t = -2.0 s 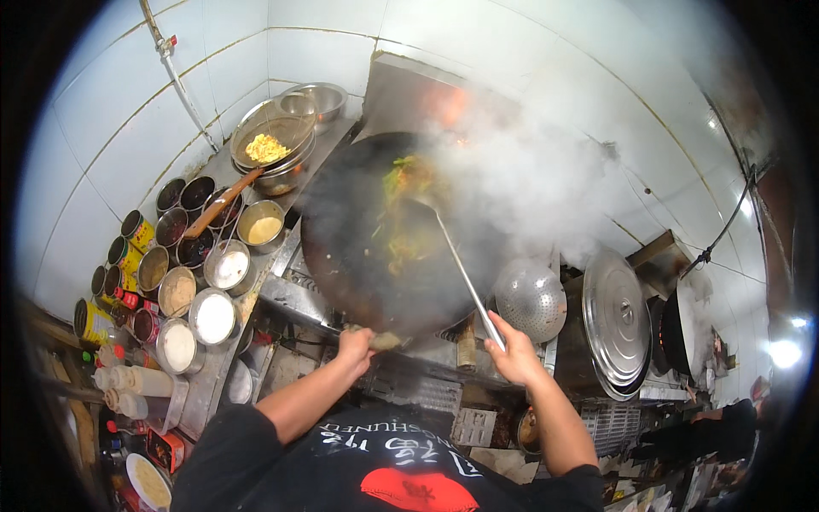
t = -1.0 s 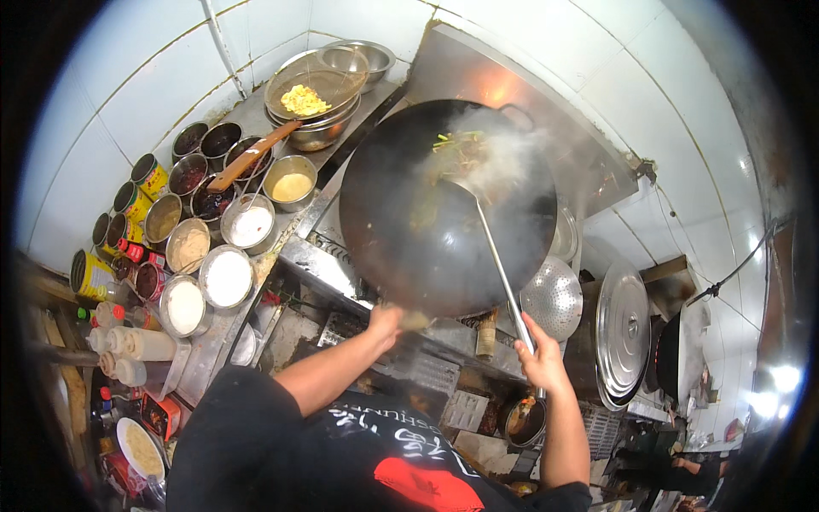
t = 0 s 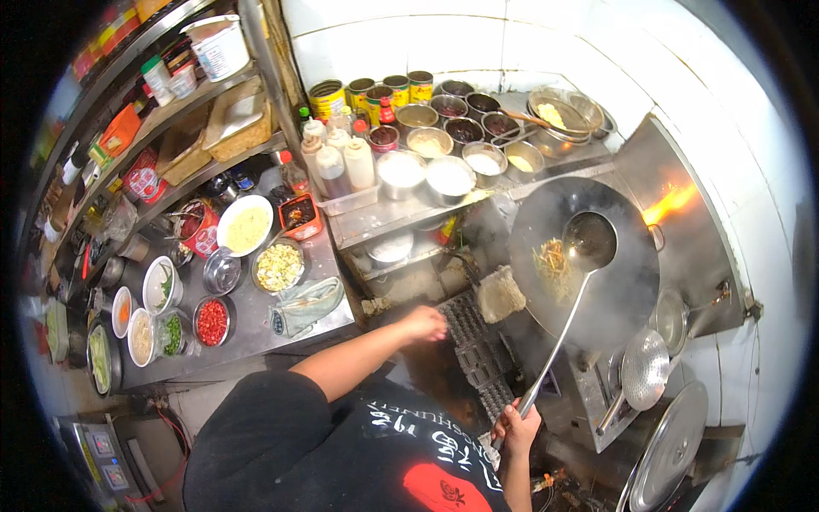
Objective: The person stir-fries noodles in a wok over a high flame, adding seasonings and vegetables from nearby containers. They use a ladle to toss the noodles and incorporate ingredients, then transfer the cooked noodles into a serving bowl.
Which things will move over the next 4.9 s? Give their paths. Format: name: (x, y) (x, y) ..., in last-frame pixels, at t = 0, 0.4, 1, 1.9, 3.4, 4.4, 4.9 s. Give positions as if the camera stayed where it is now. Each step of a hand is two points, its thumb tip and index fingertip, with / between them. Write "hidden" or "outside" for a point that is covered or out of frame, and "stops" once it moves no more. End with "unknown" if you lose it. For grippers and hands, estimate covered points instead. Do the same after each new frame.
long steel ladle: (571, 314) (547, 256) (509, 197) (489, 200) (500, 198) (558, 331) (557, 239)
left hand: (447, 324)/(448, 321) (408, 195)/(409, 197) (420, 151)/(425, 157) (424, 177)/(428, 182) (401, 175)/(407, 175) (521, 286)/(518, 294) (383, 121)/(383, 115)
right hand: (509, 405)/(514, 405) (498, 368)/(506, 367) (469, 303)/(478, 304) (472, 275)/(476, 277) (508, 288)/(500, 284) (497, 409)/(507, 407) (518, 337)/(525, 338)

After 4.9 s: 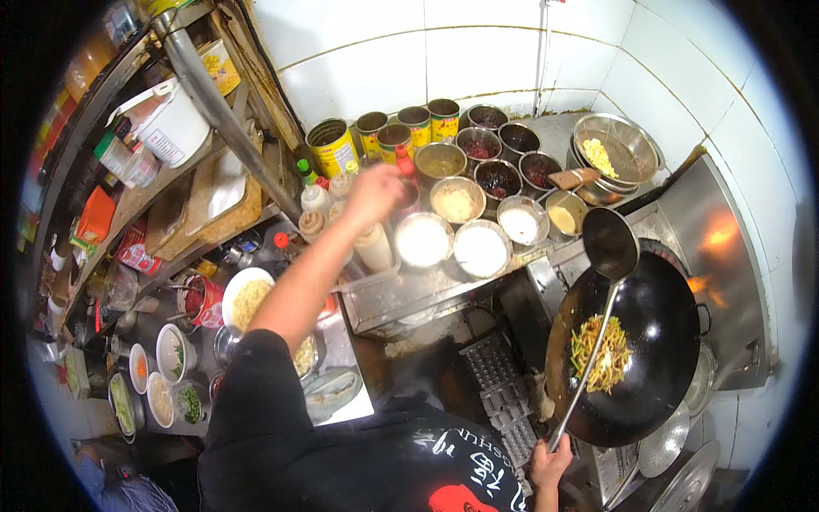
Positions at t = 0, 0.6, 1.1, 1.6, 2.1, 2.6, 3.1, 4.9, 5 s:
long steel ladle: (599, 335) (564, 259) (536, 244) (514, 262) (511, 265) (497, 241) (561, 213) (543, 391) (533, 385)
dark sauce bottle with red cap and label: (404, 163) (404, 167) (404, 153) (410, 158) (408, 159) (396, 159) (402, 146) (403, 163) (403, 163)
translucent squeeze bottle of brown liquid: (314, 228) (314, 228) (314, 228) hidden hidden hidden hidden (320, 204) (320, 204)
left hand: (398, 188)/(399, 176) (416, 169)/(400, 169) (417, 149)/(400, 151) (467, 185)/(467, 172) (454, 190)/(454, 189) (449, 159)/(447, 145) (413, 127)/(410, 119) (338, 222)/(318, 207) (338, 222)/(318, 208)
right hand: (541, 442)/(548, 443) (525, 397)/(531, 395) (523, 375)/(526, 372) (515, 360)/(516, 355) (509, 359)/(511, 355) (511, 344)/(508, 335) (579, 366)/(570, 359) outside/(484, 503) outside/(476, 500)

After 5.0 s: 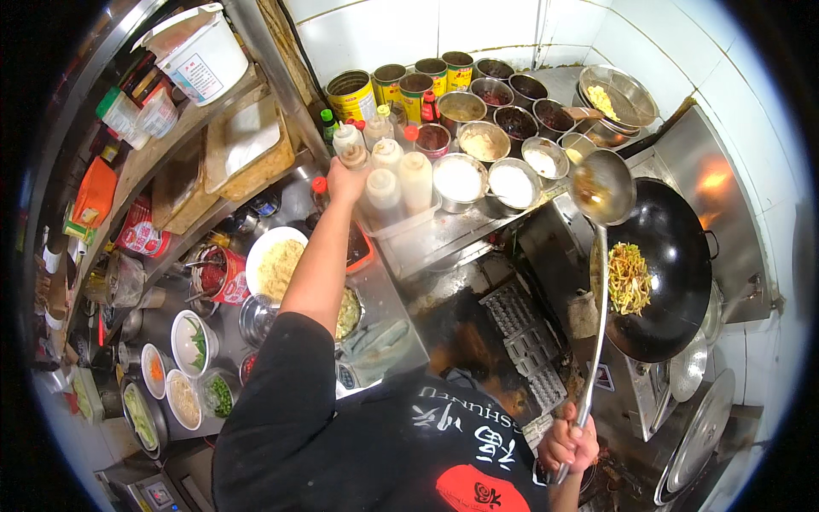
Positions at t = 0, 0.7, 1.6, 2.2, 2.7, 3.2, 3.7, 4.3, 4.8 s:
long steel ladle: (604, 288) (530, 269) (518, 261) (515, 267) (620, 285) (660, 352) (665, 339) (684, 333) (706, 244)
translucent squeeze bottle of brown liquid: (351, 151) (377, 126) (359, 112) (371, 103) (348, 126) (335, 147) (361, 160) stops
left hand: (370, 168)/(345, 157) (440, 156)/(456, 145) (435, 147)/(436, 141) (438, 143)/(448, 132) (364, 122)/(338, 100) (347, 160)/(333, 144) (379, 153)/(363, 118) (533, 344)/(540, 327) (554, 327)/(553, 324)
right hand: (580, 428)/(572, 415) (532, 390)/(528, 379) (530, 388)/(527, 375) (526, 393)/(523, 380) (610, 419)/(601, 402) (629, 425)/(628, 413) (593, 410)/(600, 407) (614, 388)/(617, 389) (685, 311)/(685, 311)

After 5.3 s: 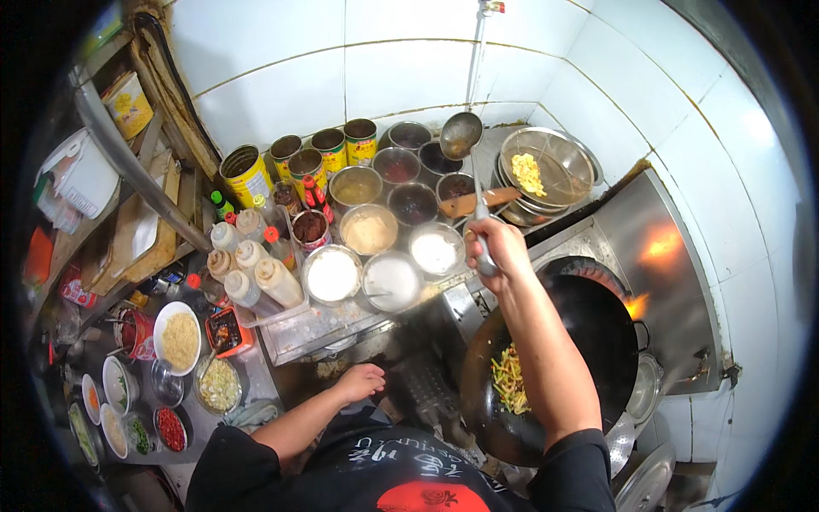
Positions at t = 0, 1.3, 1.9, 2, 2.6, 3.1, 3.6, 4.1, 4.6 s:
black wok: (563, 365) (563, 365) (563, 365) (563, 365) (553, 376) (602, 345) (608, 325) stops
long steel ladle: (476, 183) (427, 175) (476, 186) (514, 221) (567, 398) (633, 434) (623, 447) (630, 432) (594, 400)
folded beige cloth: hidden hidden hidden hidden (455, 430) (551, 377) (557, 373) stops
left hand: (380, 380)/(384, 376) (368, 357)/(372, 353) (393, 376)/(398, 372) (404, 384)/(408, 381) (458, 419)/(459, 414) (554, 358)/(555, 364) (479, 396)/(479, 394) (393, 427)/(390, 424) (349, 457)/(346, 450)
right hand: (473, 223)/(474, 231) (403, 211)/(404, 215) (473, 265)/(464, 256) (508, 340)/(492, 322) outside/(522, 501) (578, 470)/(582, 469) (608, 456)/(606, 459) (601, 484)/(602, 478) (588, 453)/(600, 433)

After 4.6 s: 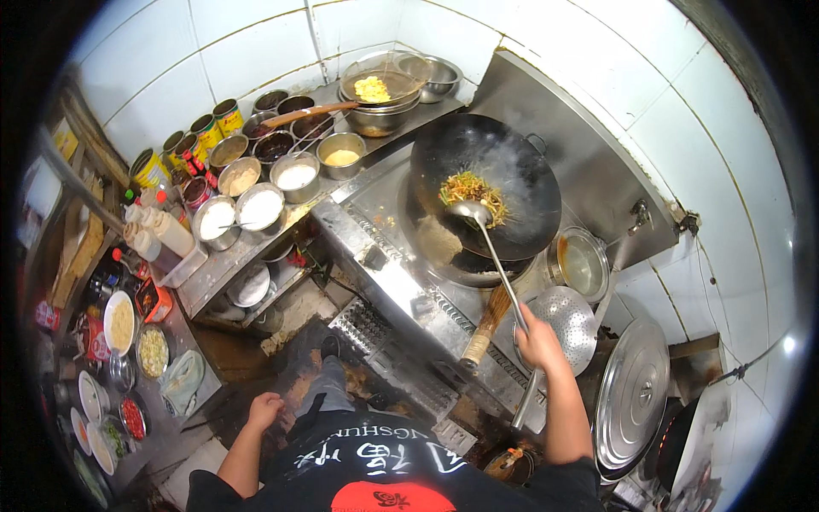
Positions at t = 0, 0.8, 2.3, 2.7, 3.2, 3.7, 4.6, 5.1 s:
long steel ladle: (499, 266) (525, 244) (119, 431) (114, 438) (112, 435) (112, 426) (230, 292) (483, 253)
handful of chopped green peppers: hidden hidden (125, 428) (126, 407) (101, 411) (97, 404) (198, 188) (460, 202)
left hand: (281, 402)/(280, 398) (242, 404)/(239, 394) (123, 428)/(121, 425) (111, 403)/(112, 403) (117, 422)/(116, 419) (119, 432)/(116, 427) (107, 422)/(101, 417) (211, 322)/(208, 300)
right hand: (522, 331)/(527, 304) (534, 290)/(537, 269) (153, 476)/(156, 471) (143, 476)/(143, 470) (138, 470)/(140, 467) (142, 468)/(144, 464) (258, 450)/(268, 433) (485, 332)/(500, 309)

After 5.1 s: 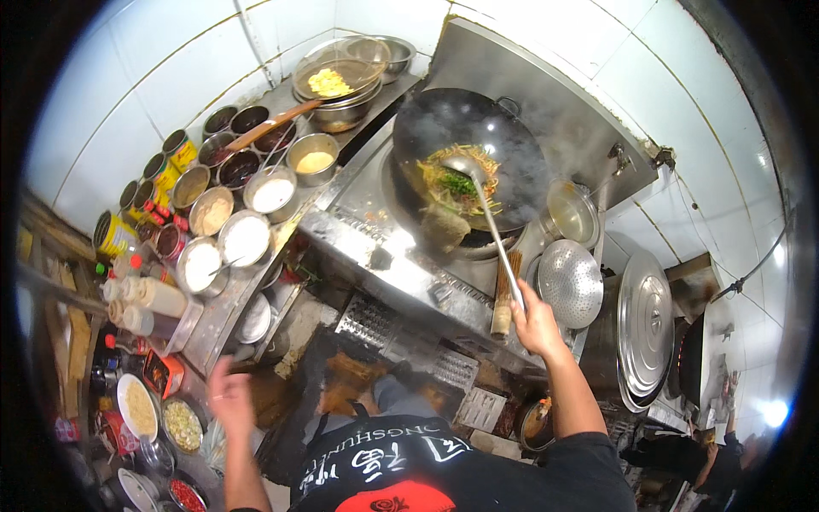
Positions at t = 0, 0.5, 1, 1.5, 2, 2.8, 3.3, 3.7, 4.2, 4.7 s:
long steel ladle: (494, 230) (490, 237) (493, 228) (503, 238) (506, 229) (518, 199) (512, 142) (499, 192) (472, 225) (488, 227)
folded beige cloth: (443, 227) (454, 228) (434, 249) (441, 233) (439, 232) (429, 253) (419, 261) (440, 220) (426, 216) (423, 225)
left hand: (238, 380)/(226, 358) (450, 216)/(451, 220) (424, 244)/(425, 241) (433, 223)/(433, 224) (433, 222)/(426, 217) (420, 247)/(425, 239) (414, 257)/(416, 248) (438, 214)/(437, 217) (419, 202)/(424, 209) (409, 210)/(411, 214)
right hand: (514, 307)/(522, 281) (505, 312)/(512, 285) (506, 315)/(515, 290) (528, 302)/(531, 279) (530, 283)/(531, 263) (559, 263)/(539, 255) (559, 121)/(528, 128) (478, 272)/(496, 245) (461, 300)/(470, 272) (489, 300)/(492, 271)

